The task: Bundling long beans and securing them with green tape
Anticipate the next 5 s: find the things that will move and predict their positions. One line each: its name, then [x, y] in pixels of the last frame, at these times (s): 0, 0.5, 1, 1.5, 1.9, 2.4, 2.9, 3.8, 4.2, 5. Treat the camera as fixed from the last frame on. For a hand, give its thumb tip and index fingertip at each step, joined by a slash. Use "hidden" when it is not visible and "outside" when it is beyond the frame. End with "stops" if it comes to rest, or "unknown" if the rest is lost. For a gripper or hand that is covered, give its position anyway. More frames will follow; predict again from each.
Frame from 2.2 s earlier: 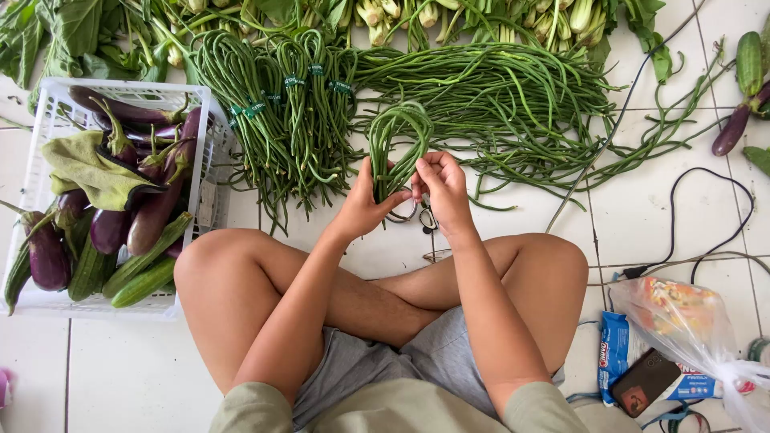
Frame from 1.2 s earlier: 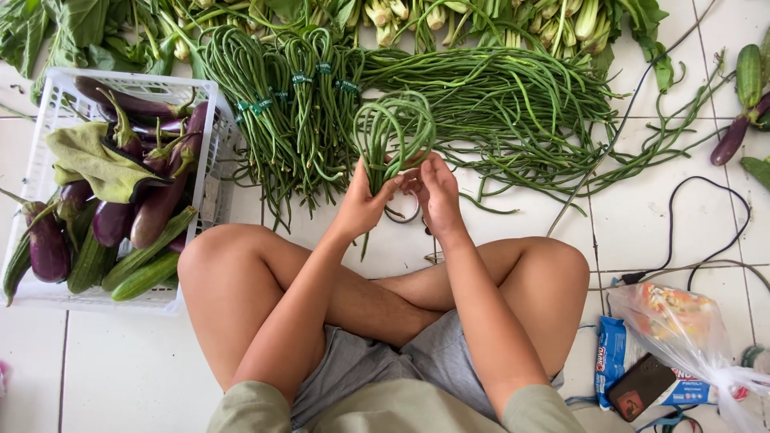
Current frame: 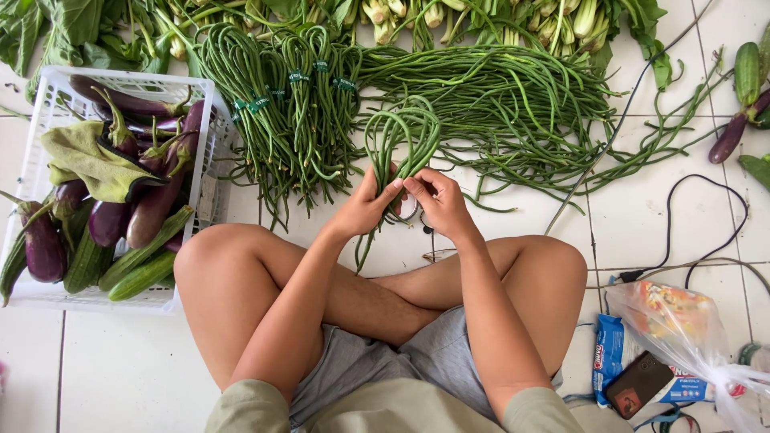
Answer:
looped bundle of long beans: [395, 156] [366, 141] [356, 138] [369, 133] [395, 143] [360, 140] [354, 146] [366, 145] [402, 173] [415, 183]
roll of green tape: [403, 204] [403, 204] [398, 183] [426, 167] [431, 180] [400, 177] [388, 181] [395, 186] [412, 245] [412, 210]
left hand: [399, 180]/[400, 176] [379, 172]/[377, 156] [382, 159]/[363, 148] [404, 156]/[393, 164] [420, 176]/[406, 183] [397, 156]/[380, 169] [393, 163]/[383, 174] [386, 156]/[380, 164] [392, 201]/[385, 179] [391, 213]/[394, 194]
right hand: [405, 180]/[406, 193] [404, 194]/[403, 202] [403, 203]/[404, 193] [433, 185]/[436, 173] [456, 158]/[432, 165] [406, 216]/[401, 194] [399, 197]/[393, 184] [423, 212]/[422, 216] [412, 221]/[415, 220] [410, 204]/[413, 205]

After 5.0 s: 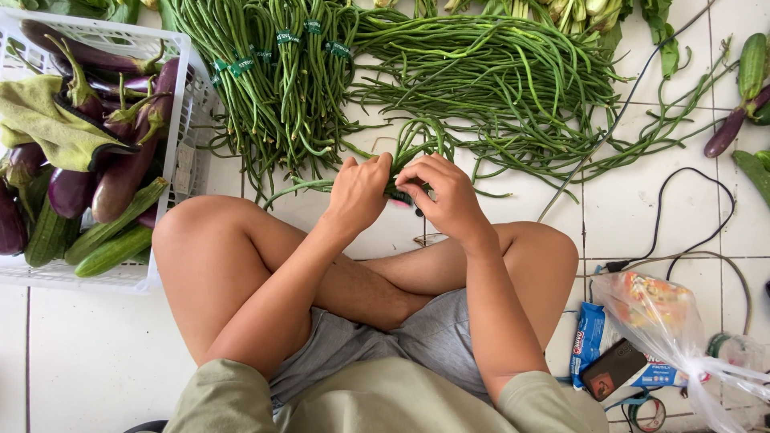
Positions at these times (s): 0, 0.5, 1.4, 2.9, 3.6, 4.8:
looped bundle of long beans: [403, 162] [403, 162] [406, 165] [396, 125] [444, 198] [430, 186]
roll of green tape: [401, 197] [401, 200] [408, 206] [402, 180] [405, 175] [400, 121]
left hand: [377, 193]/[381, 173] [380, 195]/[383, 174] [390, 199]/[390, 179] [385, 134]/[369, 153] [430, 213]/[417, 210] [420, 198]/[412, 185]
right hand: [398, 186]/[401, 188] [396, 175]/[397, 176] [397, 169]/[405, 163] [400, 194]/[406, 173] [402, 159]/[398, 167] [406, 98]/[398, 96]

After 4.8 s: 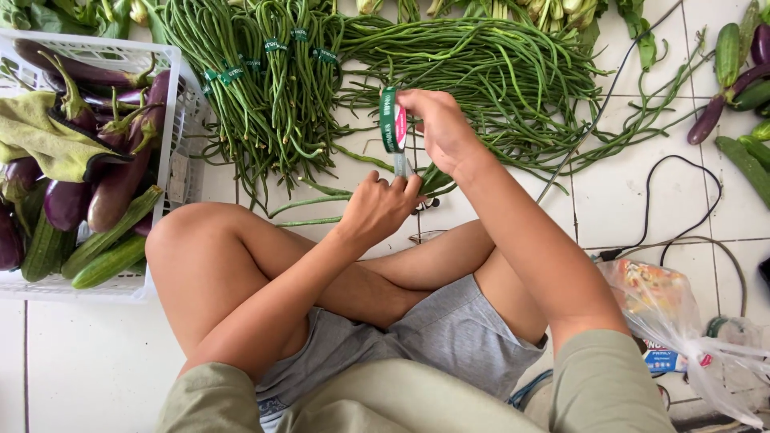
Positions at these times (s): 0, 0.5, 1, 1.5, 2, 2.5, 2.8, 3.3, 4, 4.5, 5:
looped bundle of long beans: [423, 183] [407, 170] [393, 168] [379, 146] [392, 140] [388, 136] [387, 134] [399, 150] [393, 147] [357, 136] [350, 133]
roll of green tape: [392, 119] [394, 122] [377, 131] [394, 139] [424, 189] [420, 181] [424, 184] [426, 186] [424, 178] [379, 172] [368, 174]
left hand: [415, 195]/[407, 183] [409, 176]/[385, 159] [402, 179]/[375, 187] [391, 156]/[380, 174] [389, 157]/[383, 163] [388, 145]/[388, 161] [382, 142]/[388, 163] [411, 166]/[399, 185] [404, 166]/[388, 157] [375, 147]/[360, 151] [359, 144]/[339, 145]
right hand: [398, 97]/[390, 96] [388, 93]/[385, 105] [365, 114]/[371, 119] [389, 138]/[393, 142] [422, 170]/[413, 175] [416, 174]/[408, 176] [417, 179]/[418, 183] [405, 170]/[409, 181] [410, 173]/[407, 173] [417, 178]/[422, 184] [417, 203]/[428, 212]

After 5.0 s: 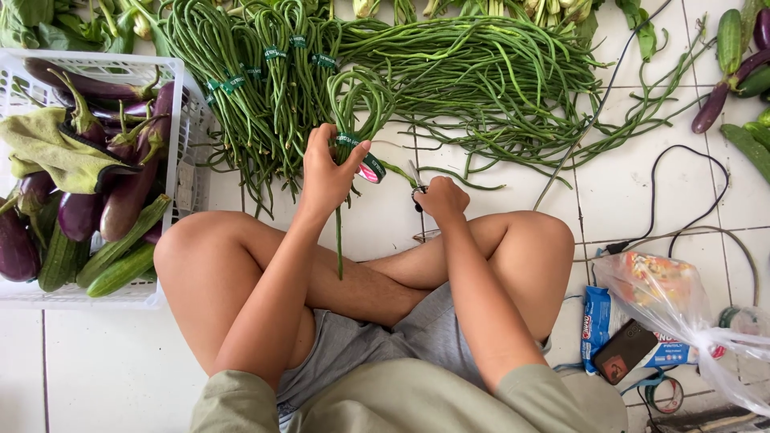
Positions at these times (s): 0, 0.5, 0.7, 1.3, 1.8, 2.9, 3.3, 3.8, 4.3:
looped bundle of long beans: [353, 126] [343, 119] [338, 116] [337, 121] [341, 123] [343, 125] [344, 124] [330, 127] [341, 147]
roll of green tape: [371, 168] [363, 158] [364, 157] [381, 147] [389, 143] [390, 146] [390, 152] [332, 192] [332, 192]
small scissors: [419, 188] [422, 191] [397, 198] [391, 177] [391, 170] [392, 171] [395, 183] [415, 205] [358, 263]
left hand: [361, 138]/[341, 139] [346, 126]/[336, 134] [345, 122]/[330, 132] [345, 126]/[336, 137] [352, 127]/[342, 138] [354, 128]/[344, 140] [352, 127]/[342, 138] [330, 126]/[335, 134] [341, 153]/[357, 150]
right hand: [422, 196]/[433, 205] [412, 180]/[411, 199] [393, 184]/[381, 212] [388, 178]/[372, 208] [386, 173]/[368, 202] [380, 173]/[366, 200] [379, 175]/[368, 202] [424, 193]/[433, 205] [384, 183]/[382, 189]

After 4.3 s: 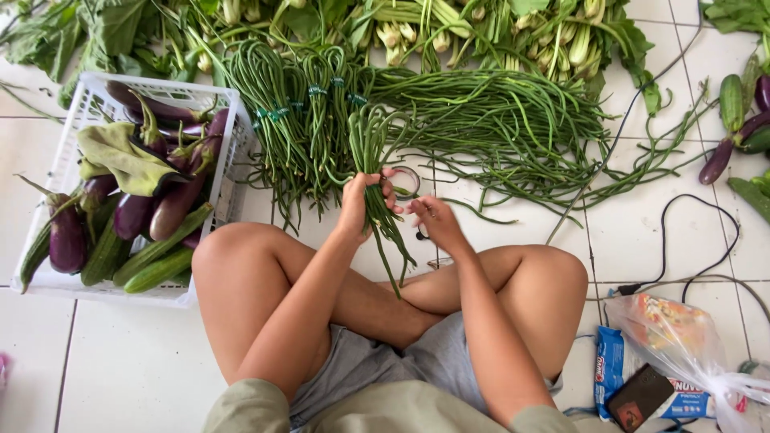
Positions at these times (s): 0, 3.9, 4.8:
looped bundle of long beans: [371, 172] [299, 70] [299, 70]
left hand: [378, 172]/[390, 170] [435, 183]/[436, 178] [439, 149]/[435, 141]
right hand: [412, 202]/[408, 209] [480, 167]/[479, 160] [478, 89]/[466, 69]

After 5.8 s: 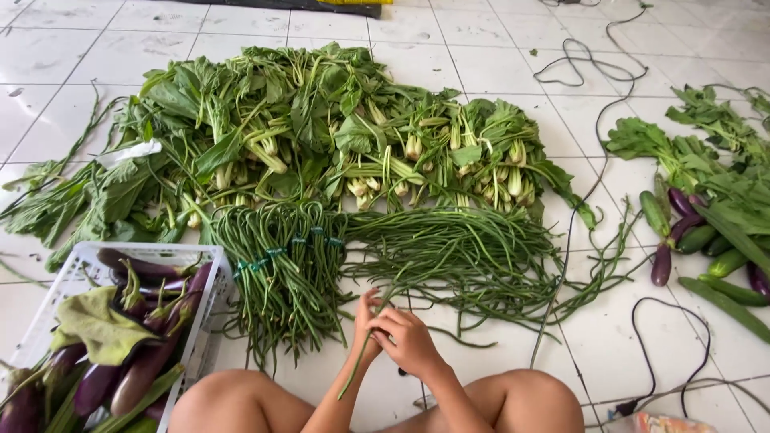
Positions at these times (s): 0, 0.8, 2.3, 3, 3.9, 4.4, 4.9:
small bunch of long beans: [371, 331] [386, 316] [358, 331] [341, 298] [326, 295] [376, 340] [348, 318]
left hand: [383, 320]/[375, 291] [379, 334]/[380, 332] [355, 316]/[367, 314] [331, 312]/[347, 309] [319, 309]/[332, 300] [369, 333]/[376, 349] [339, 325]/[354, 325]
right hand: [377, 333]/[370, 326] [419, 303]/[414, 304] [363, 363]/[356, 340] [428, 313]/[427, 292] [460, 293]/[453, 288] [414, 319]/[404, 314] [425, 312]/[417, 305]

